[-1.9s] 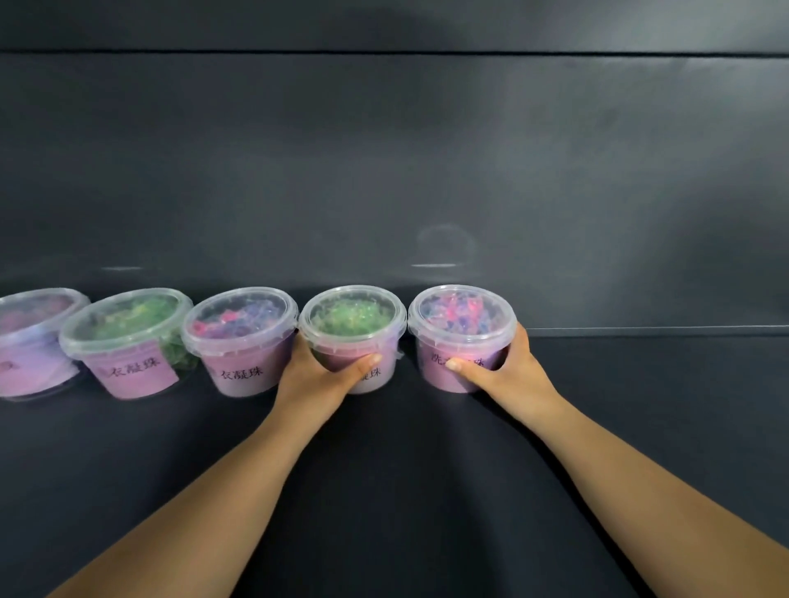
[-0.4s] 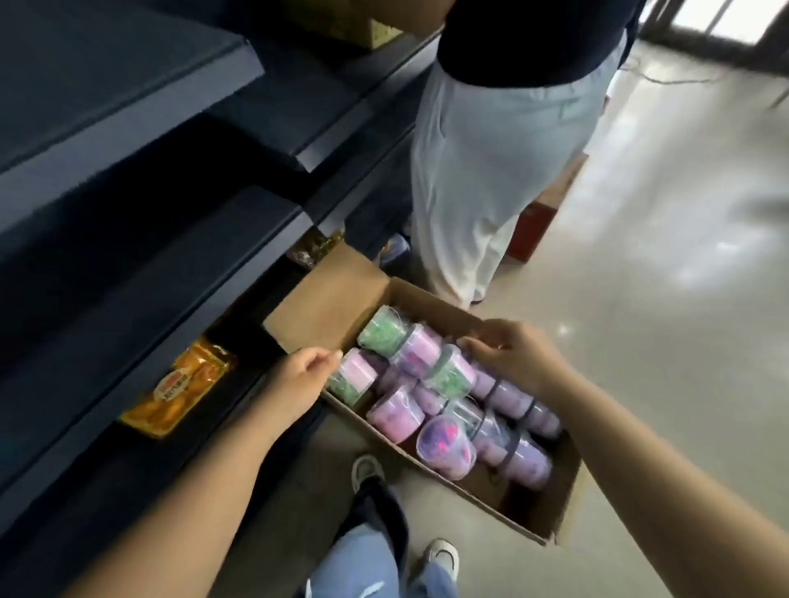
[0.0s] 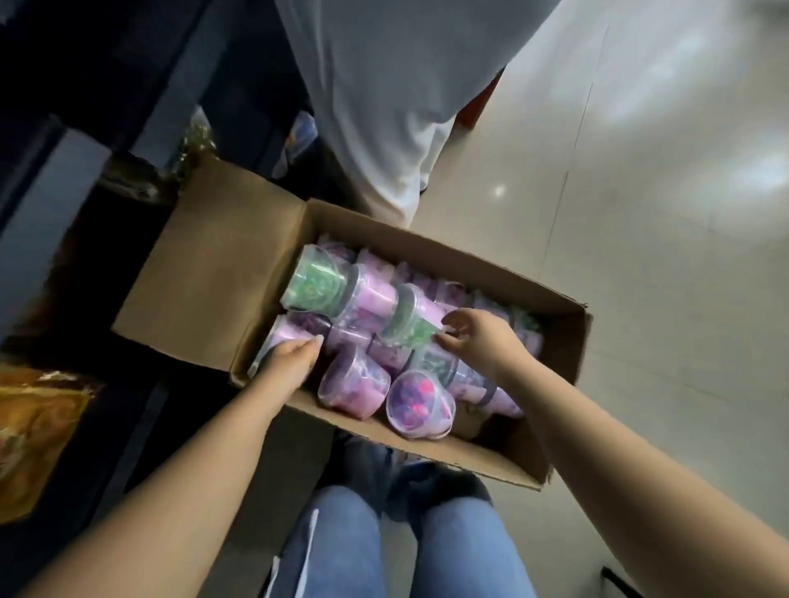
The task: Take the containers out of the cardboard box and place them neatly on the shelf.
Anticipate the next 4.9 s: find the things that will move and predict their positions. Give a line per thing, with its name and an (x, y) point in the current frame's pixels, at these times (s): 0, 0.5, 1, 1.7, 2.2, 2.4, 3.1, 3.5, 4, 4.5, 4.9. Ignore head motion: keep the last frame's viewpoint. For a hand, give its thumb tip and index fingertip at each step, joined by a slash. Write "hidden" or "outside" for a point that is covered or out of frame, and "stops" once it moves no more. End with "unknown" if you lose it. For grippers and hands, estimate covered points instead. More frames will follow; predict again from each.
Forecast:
clear tub of purple and blue pods: (367, 297) (366, 295) (369, 300) (350, 322) (350, 332) (357, 330) outside hidden hidden hidden hidden
clear tub of green laundry pods: (413, 318) (407, 312) (420, 310) (404, 311) (450, 341) (447, 337) (668, 483) hidden hidden hidden hidden
left hand: (329, 338)/(320, 359) (378, 282)/(361, 299) (379, 294)/(354, 308) (345, 309)/(342, 322) (349, 323)/(326, 330) (363, 316)/(335, 324) unknown
right hand: (428, 333)/(439, 317) (405, 340)/(433, 291) (410, 338)/(434, 298) (403, 340)/(415, 281) (438, 330)/(467, 336) (433, 321)/(450, 337) (677, 428)/(480, 259) unknown

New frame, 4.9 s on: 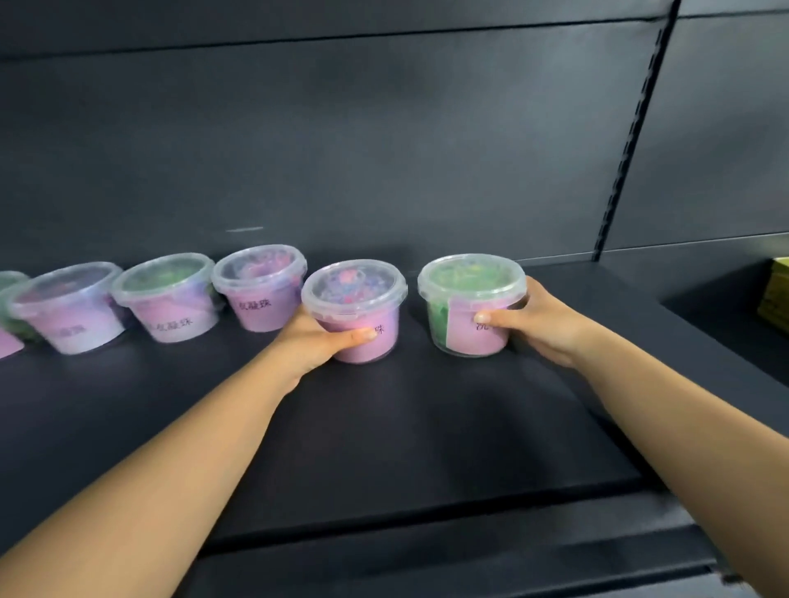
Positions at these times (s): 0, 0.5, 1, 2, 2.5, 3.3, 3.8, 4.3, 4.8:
clear tub of purple and blue pods: (355, 309) (358, 278) (349, 279) stops
clear tub of green laundry pods: (472, 303) (446, 269) (438, 269) (431, 269) stops
left hand: (377, 333)/(353, 288) (381, 292)/(347, 268) (373, 299)/(346, 267) outside outside outside outside outside outside
right hand: (467, 329)/(465, 283) (446, 284)/(473, 253) (440, 282)/(460, 252) outside unknown

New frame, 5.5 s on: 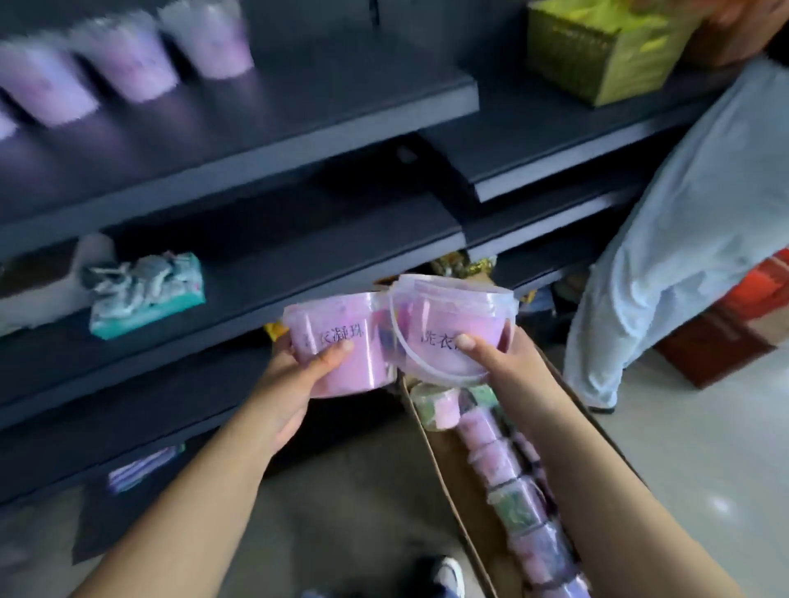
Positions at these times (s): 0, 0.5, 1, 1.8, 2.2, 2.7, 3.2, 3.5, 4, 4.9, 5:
clear tub of pink and blue pods: (341, 343) outside hidden outside outside outside outside outside outside hidden hidden
clear handled tub of pink and blue pods: (451, 328) outside outside outside outside outside outside outside outside hidden hidden
left hand: (355, 353)/(341, 319) outside unknown
right hand: (448, 341)/(450, 305) outside unknown

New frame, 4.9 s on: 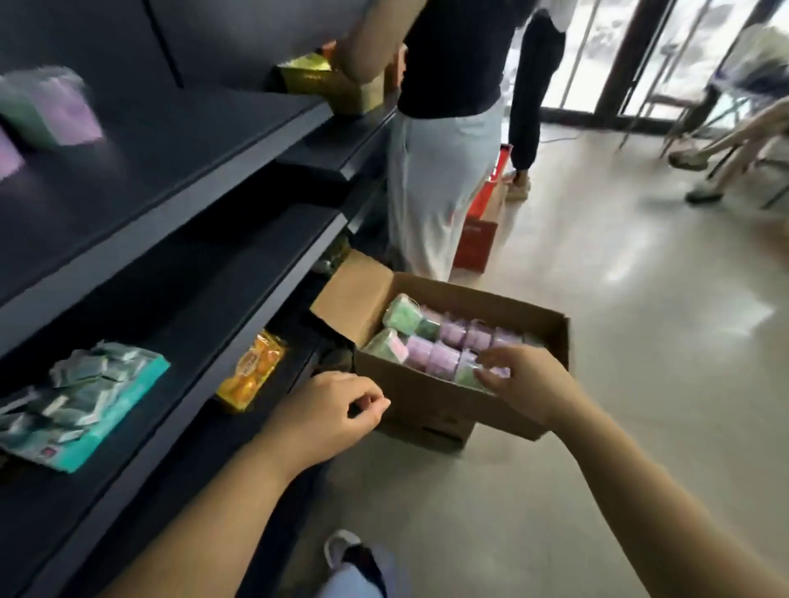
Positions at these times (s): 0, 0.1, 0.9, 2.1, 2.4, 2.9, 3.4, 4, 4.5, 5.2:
clear tub of green laundry pods: (386, 348) (386, 348) (386, 348) (437, 306) (436, 322) (432, 324) (419, 269) (273, 160) outside hidden
clear handled tub of green pods: (469, 369) (469, 369) (469, 369) (502, 311) (480, 309) (465, 305) (459, 258) (357, 94) outside hidden
left hand: (390, 398)/(383, 401) (407, 378)/(402, 381) (406, 336)/(404, 345) (441, 306)/(431, 297) (441, 321)/(427, 309) (443, 314)/(418, 329) (426, 249)/(412, 273) (300, 133)/(249, 156) unknown
right hand: (472, 364)/(470, 359) (493, 367)/(496, 371) (493, 354)/(496, 358) (488, 317)/(516, 311) (470, 314)/(492, 314) (467, 305)/(469, 319) (465, 259)/(458, 279) (362, 101)/(311, 141) outside unknown

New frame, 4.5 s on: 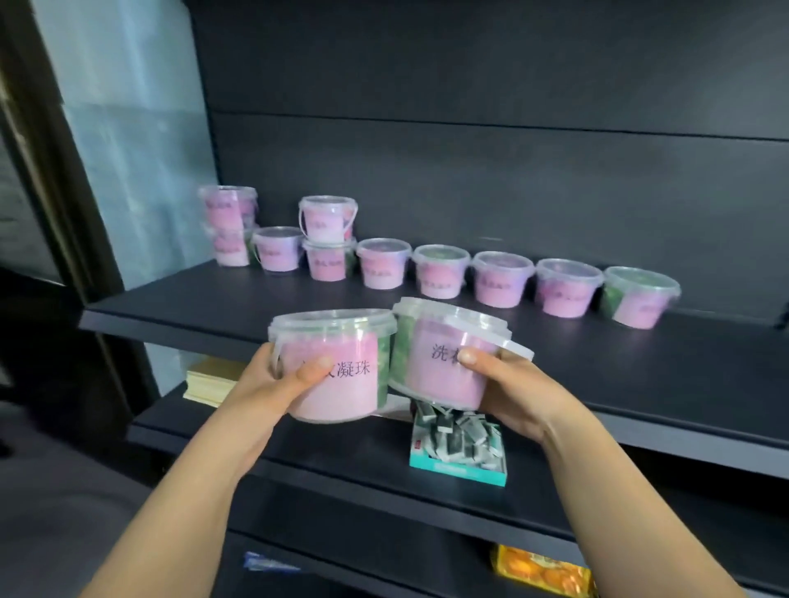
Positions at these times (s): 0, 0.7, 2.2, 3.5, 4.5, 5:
clear tub of green laundry pods: (334, 364) (268, 238) (278, 213) hidden hidden hidden
clear handled tub of green pods: (448, 354) (336, 231) (355, 213) (344, 249) hidden hidden
left hand: (330, 372)/(326, 328) (259, 248)/(272, 231) (280, 227)/(260, 208) (474, 494)/(468, 506) outside outside
right hand: (465, 369)/(433, 351) (351, 250)/(357, 239) (362, 232)/(404, 223) (586, 588)/(579, 583) outside outside

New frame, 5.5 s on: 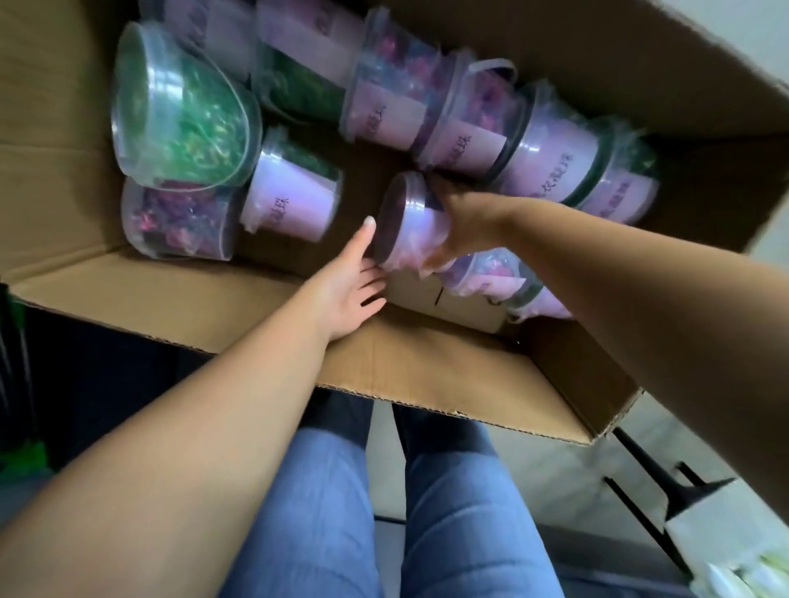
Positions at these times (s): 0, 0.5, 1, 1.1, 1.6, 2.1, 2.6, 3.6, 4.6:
clear tub of pink and purple pods: (413, 223) (518, 171) (606, 239) (596, 245) (516, 262) (514, 229) (482, 233) hidden hidden
clear tub of pink and blue pods: (485, 274) (485, 274) (471, 250) (445, 246) (411, 249) (410, 245) (379, 265) hidden hidden
left hand: (378, 222)/(385, 259) (410, 259)/(402, 283) (471, 240)/(433, 275) (457, 239)/(399, 258) (380, 249)/(358, 227) (431, 257)/(362, 229) (412, 256)/(329, 252) unknown
right hand: (418, 265)/(422, 172) (506, 211)/(548, 133) (583, 250)/(616, 222) (573, 255)/(612, 230) (496, 261)/(511, 259) (497, 245)/(501, 241) (443, 205)/(528, 230) unknown

